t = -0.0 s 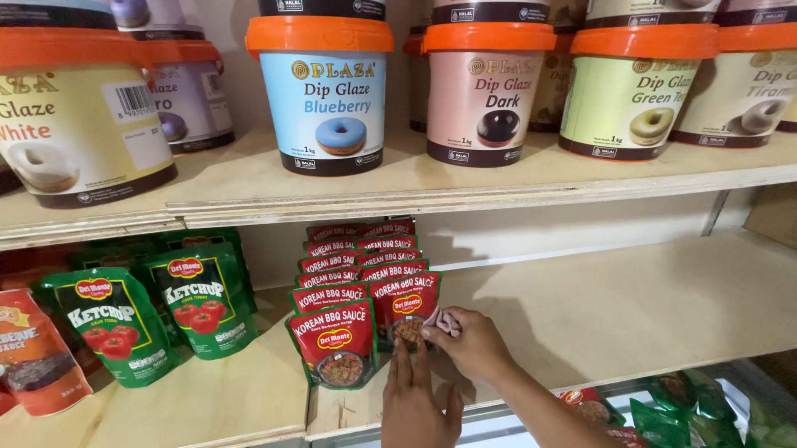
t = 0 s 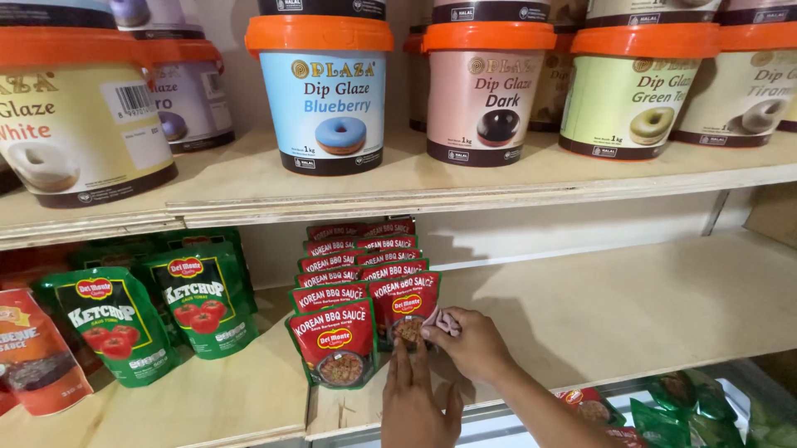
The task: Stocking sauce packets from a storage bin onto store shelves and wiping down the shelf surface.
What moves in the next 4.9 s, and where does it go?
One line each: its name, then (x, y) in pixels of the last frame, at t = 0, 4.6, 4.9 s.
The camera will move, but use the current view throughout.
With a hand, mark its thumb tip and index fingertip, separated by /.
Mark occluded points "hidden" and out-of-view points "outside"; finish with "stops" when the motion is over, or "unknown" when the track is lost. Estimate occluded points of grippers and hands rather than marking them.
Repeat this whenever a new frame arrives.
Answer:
left hand: (453, 391)/(415, 338) outside outside
right hand: (425, 331)/(432, 324) outside outside

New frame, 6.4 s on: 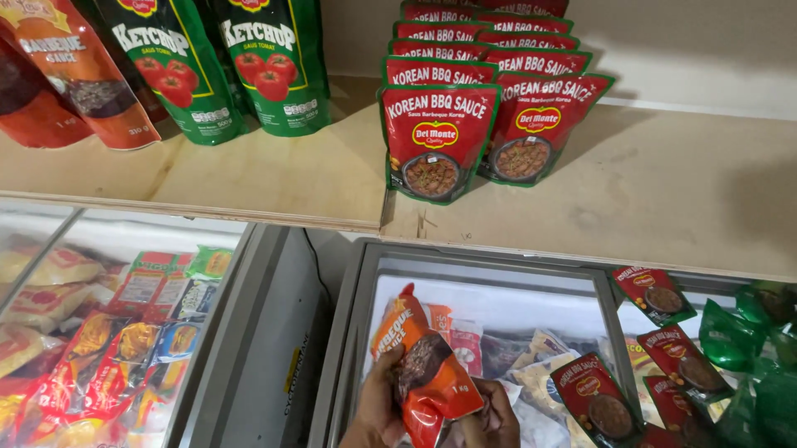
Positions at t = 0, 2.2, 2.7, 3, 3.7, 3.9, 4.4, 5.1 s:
pink cleaning cloth: (488, 417) hidden hidden hidden outside (23, 120) (66, 107) (79, 114)
large orange McLewis barbeque sauce pouch: (423, 367) (249, 344) (188, 349) (121, 321) outside outside (20, 110) (28, 107)
left hand: (398, 346)/(430, 345) (227, 314)/(254, 279) (149, 320)/(191, 287) (60, 295)/(118, 261) outside outside outside outside

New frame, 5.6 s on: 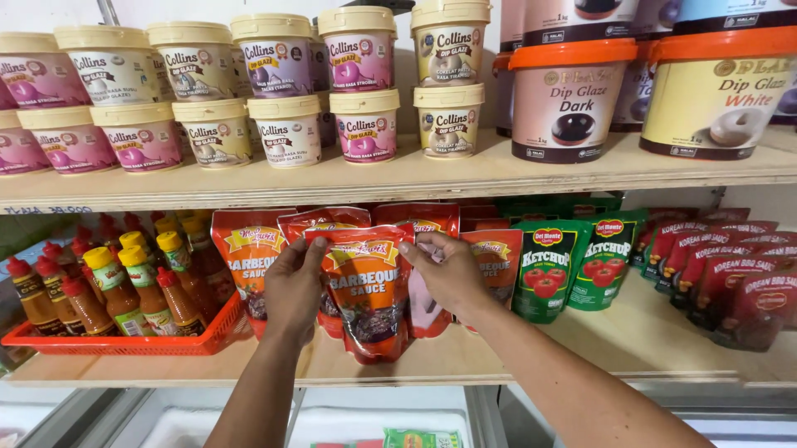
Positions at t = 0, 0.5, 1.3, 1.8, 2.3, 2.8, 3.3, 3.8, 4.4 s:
pink cleaning cloth: (422, 299) (421, 298) (539, 359) (651, 363) (672, 365) outside hidden hidden hidden
left hand: (320, 241)/(322, 240) (322, 239)/(329, 246) (548, 436)/(544, 410) (642, 408)/(609, 349) (635, 412)/(584, 349) (735, 431)/(687, 364) unknown
right hand: (403, 248)/(410, 244) (400, 231)/(400, 241) (554, 399)/(533, 367) (676, 401)/(649, 363) (707, 401)/(667, 369) outside/(791, 364) outside outside outside

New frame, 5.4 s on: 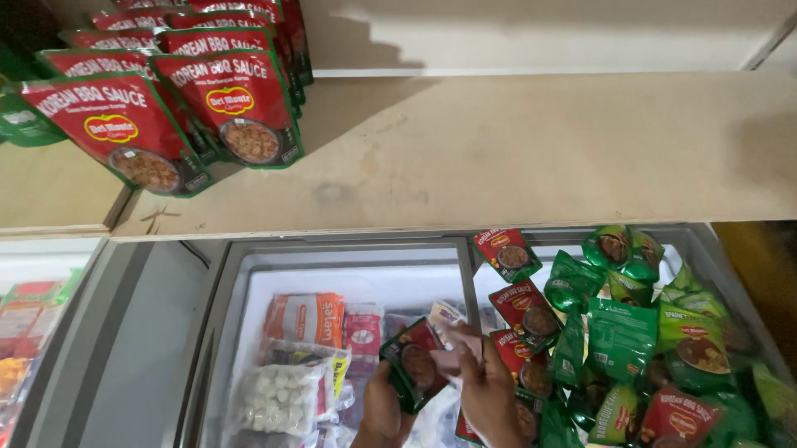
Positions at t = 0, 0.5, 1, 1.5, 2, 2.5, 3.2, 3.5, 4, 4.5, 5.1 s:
pink cleaning cloth: (451, 358) (467, 357) (482, 355) (470, 349) (451, 318) (451, 354) (452, 398) (500, 397) (483, 388) (458, 337) (402, 224)
red Del Monte Korean BBQ sauce pouch: (416, 362) (454, 368) (446, 361) (446, 355) (459, 386) (417, 353) (422, 339) (419, 334) (431, 337) (460, 350) (282, 173)
left hand: (392, 356)/(411, 333) (451, 395)/(463, 343) (442, 376)/(443, 355) (447, 376)/(445, 347) (436, 382)/(452, 379) (409, 341)/(429, 354) (408, 329)/(423, 326) (405, 324)/(423, 324) (430, 327)/(442, 329) (456, 379)/(464, 355) (261, 172)/(270, 160)
right hand: (449, 359)/(438, 343) (469, 344)/(446, 346) (488, 338)/(485, 327) (480, 347)/(471, 343) (469, 328)/(457, 314) (421, 386)/(416, 346) (479, 360)/(466, 359) (524, 353)/(512, 349) (476, 363)/(468, 338) (502, 318)/(489, 325) (356, 123)/(348, 137)

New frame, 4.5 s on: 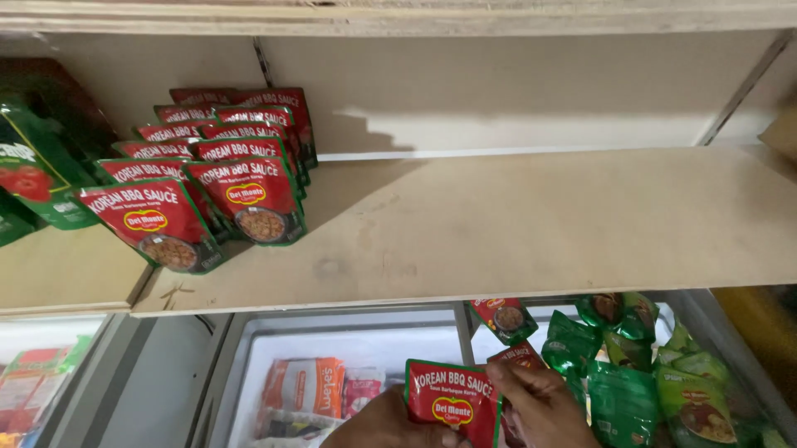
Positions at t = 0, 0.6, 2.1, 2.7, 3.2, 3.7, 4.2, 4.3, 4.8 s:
pink cleaning cloth: (454, 393) (395, 286) (378, 291) (463, 404) outside outside outside outside (466, 410)
red Del Monte Korean BBQ sauce pouch: (453, 406) (295, 249) (259, 232) (236, 216) stops
red Del Monte Korean BBQ sauce pouch: hidden hidden hidden hidden outside outside outside outside (463, 439)
left hand: (450, 436)/(459, 412) (271, 242)/(279, 231) (229, 218)/(198, 172) (343, 362)/(344, 384) outside outside/(447, 430) outside/(426, 423) outside/(440, 445) outside/(459, 433)
right hand: (497, 372)/(485, 379) (353, 200)/(347, 211) (341, 256)/(344, 248) (448, 353)/(444, 340) outside/(510, 437) outside outside outside (471, 430)/(458, 400)

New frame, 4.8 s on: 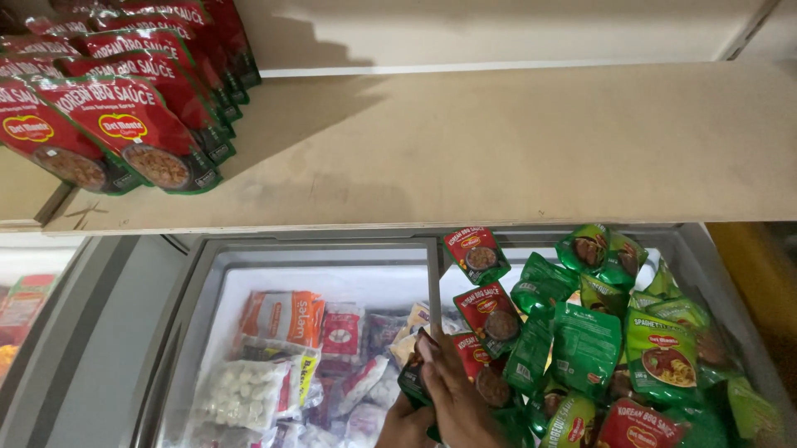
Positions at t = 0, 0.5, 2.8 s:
pink cleaning cloth: (427, 348) hidden (473, 344)
red Del Monte Korean BBQ sauce pouch: (418, 373) (421, 355) (425, 364)
left hand: (432, 406)/(427, 370) (432, 417)/(437, 379) (369, 332)/(414, 340)
right hand: (429, 366)/(422, 339) (415, 377)/(406, 354) (451, 346)/(462, 304)

